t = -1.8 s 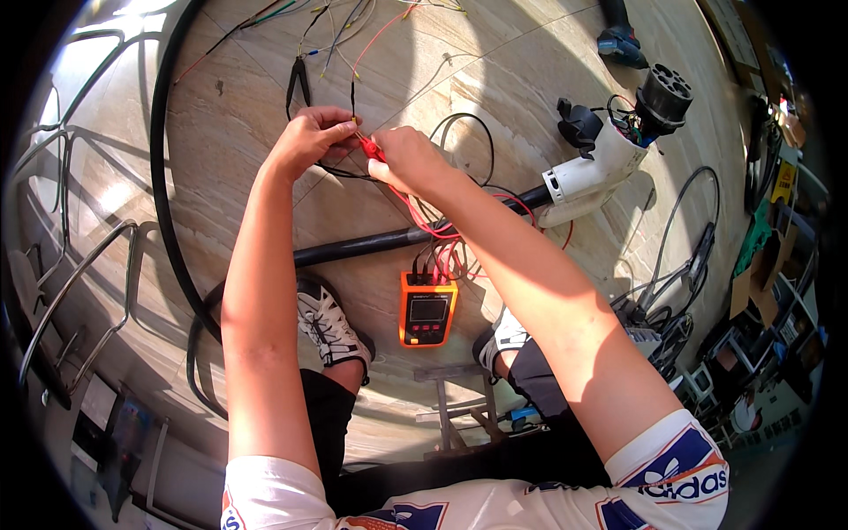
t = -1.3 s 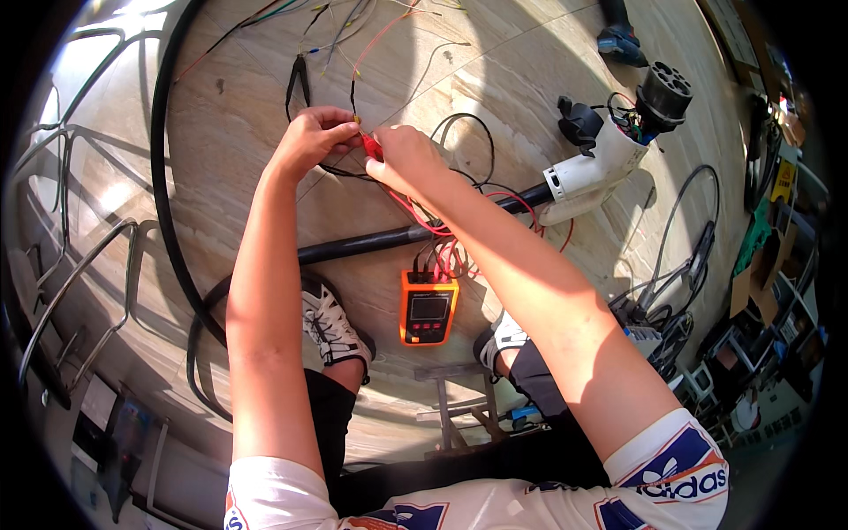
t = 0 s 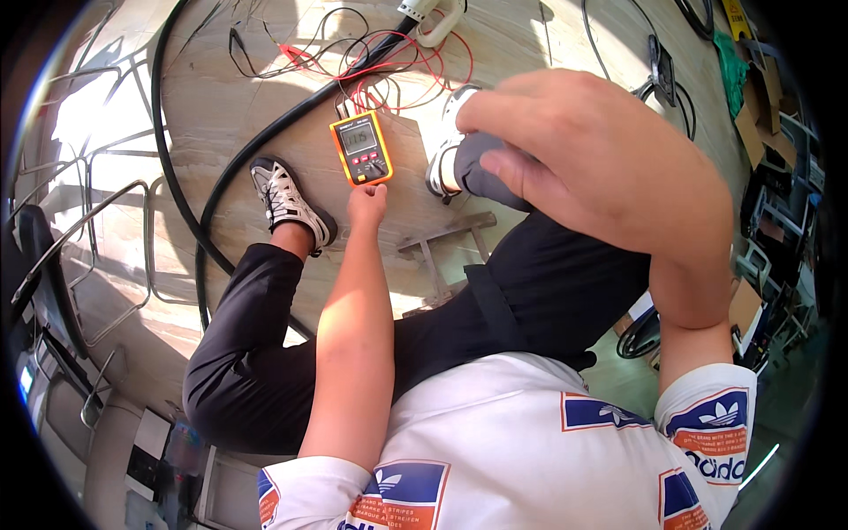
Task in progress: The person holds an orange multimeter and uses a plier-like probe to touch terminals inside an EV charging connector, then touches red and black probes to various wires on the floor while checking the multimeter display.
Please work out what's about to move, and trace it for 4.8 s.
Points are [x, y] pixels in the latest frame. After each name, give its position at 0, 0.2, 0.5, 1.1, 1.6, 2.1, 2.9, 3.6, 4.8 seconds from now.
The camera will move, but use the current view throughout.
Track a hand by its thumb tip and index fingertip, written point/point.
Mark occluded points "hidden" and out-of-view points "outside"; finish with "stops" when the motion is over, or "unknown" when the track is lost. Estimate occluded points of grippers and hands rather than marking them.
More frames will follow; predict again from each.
left hand: [384, 186]/[379, 195] [388, 178]/[379, 186] [384, 177]/[375, 181] [379, 179]/[373, 180] [373, 181]/[366, 178] [368, 182]/[368, 174] [362, 179]/[350, 188] [408, 324]/[396, 303] [421, 277]/[418, 271]
right hand: [508, 160]/[490, 130] [507, 143]/[489, 115] [504, 133]/[481, 103] [497, 119]/[480, 88] [482, 116]/[465, 80] [478, 106]/[470, 77] [478, 119]/[464, 91] [455, 92]/[445, 69] [467, 96]/[449, 59]

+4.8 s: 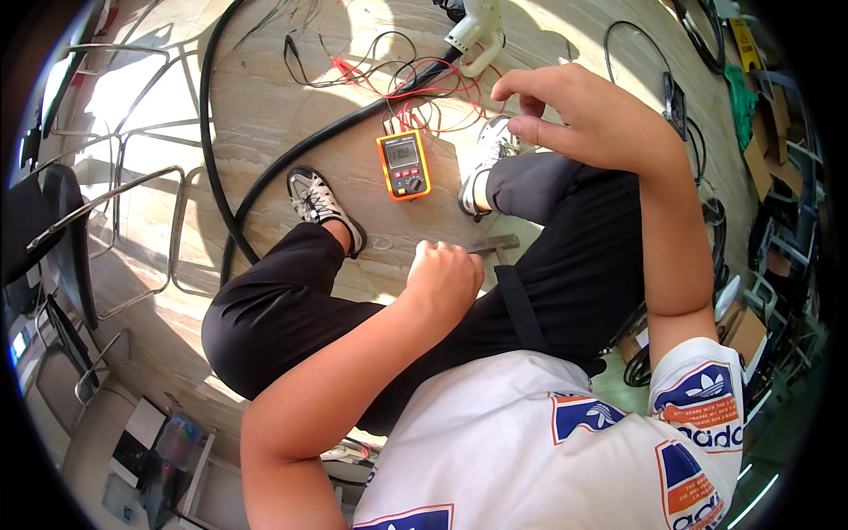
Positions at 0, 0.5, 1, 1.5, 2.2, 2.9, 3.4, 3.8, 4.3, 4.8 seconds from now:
left hand: [457, 277]/[454, 271] [458, 274]/[455, 269] [458, 272]/[456, 267] [459, 272]/[458, 266] [459, 271]/[457, 266] [460, 272]/[458, 265] [459, 273]/[458, 267] [460, 273]/[459, 267] [457, 274]/[457, 267] [431, 289]/[420, 275]

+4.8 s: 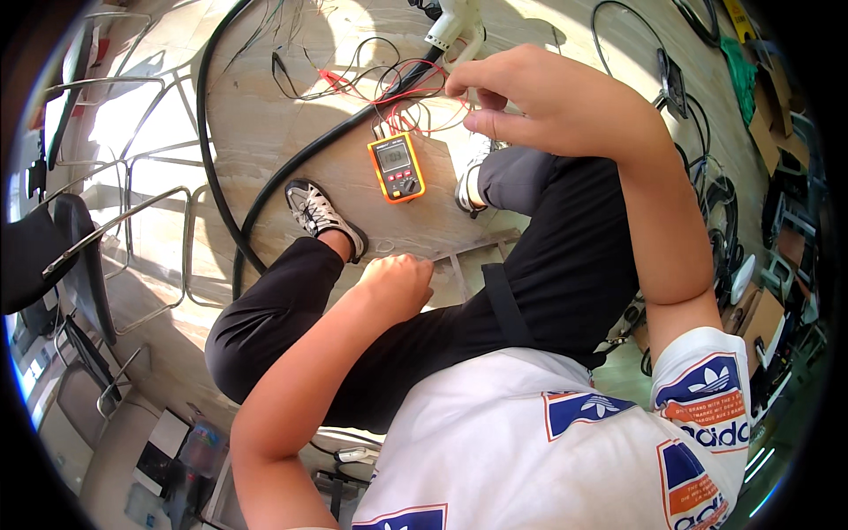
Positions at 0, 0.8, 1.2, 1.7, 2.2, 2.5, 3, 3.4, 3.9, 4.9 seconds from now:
left hand: [424, 292]/[413, 278] [403, 200]/[393, 210] [410, 190]/[401, 199] [409, 189]/[402, 200] [410, 188]/[403, 200] [405, 191]/[404, 203] [402, 195]/[408, 211] [397, 198]/[401, 216] [415, 192]/[413, 207] [411, 190]/[403, 195]
right hand: [475, 121]/[463, 96] [488, 139]/[468, 104] [485, 142]/[466, 107] stops

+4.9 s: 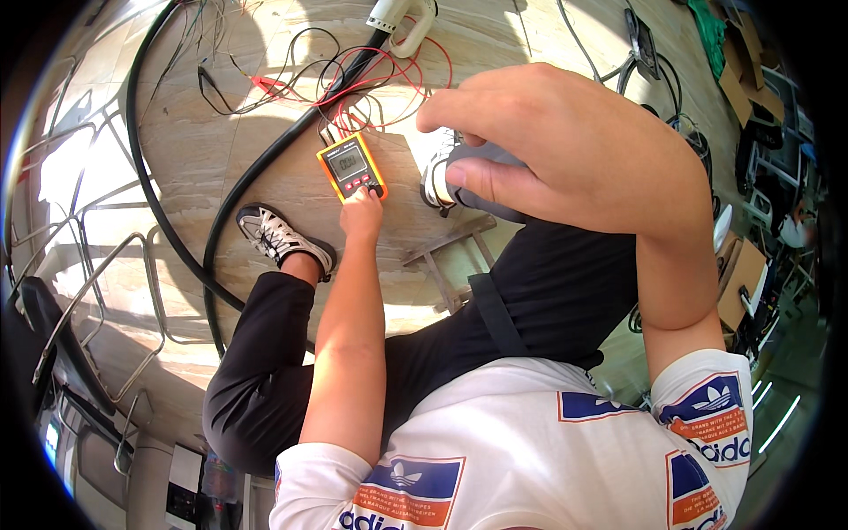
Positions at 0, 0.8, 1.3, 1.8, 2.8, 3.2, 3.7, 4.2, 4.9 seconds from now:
left hand: [374, 191]/[367, 196] [368, 198]/[364, 199] [365, 197]/[360, 195] [356, 205]/[350, 216] [369, 215]/[366, 226] [380, 224]/[376, 233] [189, 191]/[188, 193] [194, 115]/[194, 120] [212, 80]/[206, 80]
right hand: [472, 174]/[443, 124] [478, 168]/[449, 127] [482, 169]/[447, 127] [480, 175]/[446, 131] [481, 166]/[446, 126] [470, 160]/[442, 117] [435, 161]/[407, 137] [364, 158]/[326, 137] [358, 120]/[354, 113]

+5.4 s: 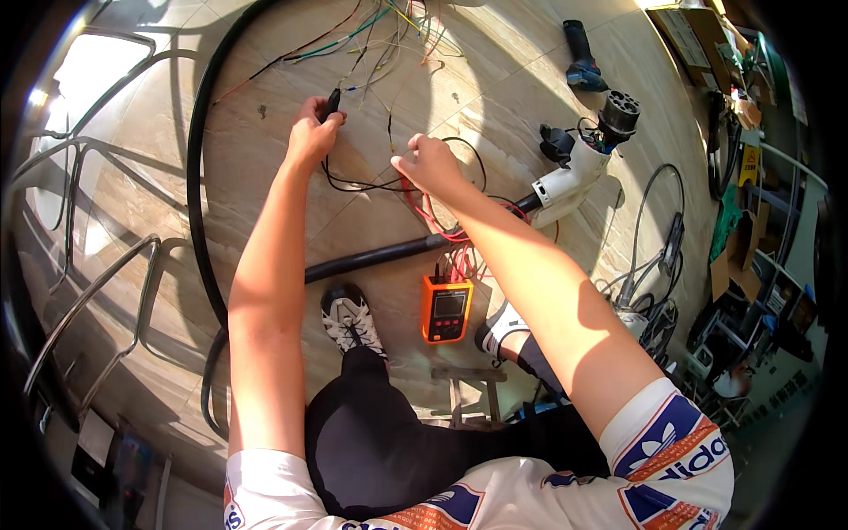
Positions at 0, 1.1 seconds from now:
black alligator clip probe: [330, 105] [308, 118]
left hand: [336, 115]/[330, 106] [318, 124]/[318, 126]
right hand: [394, 162]/[411, 152] [395, 191]/[417, 178]

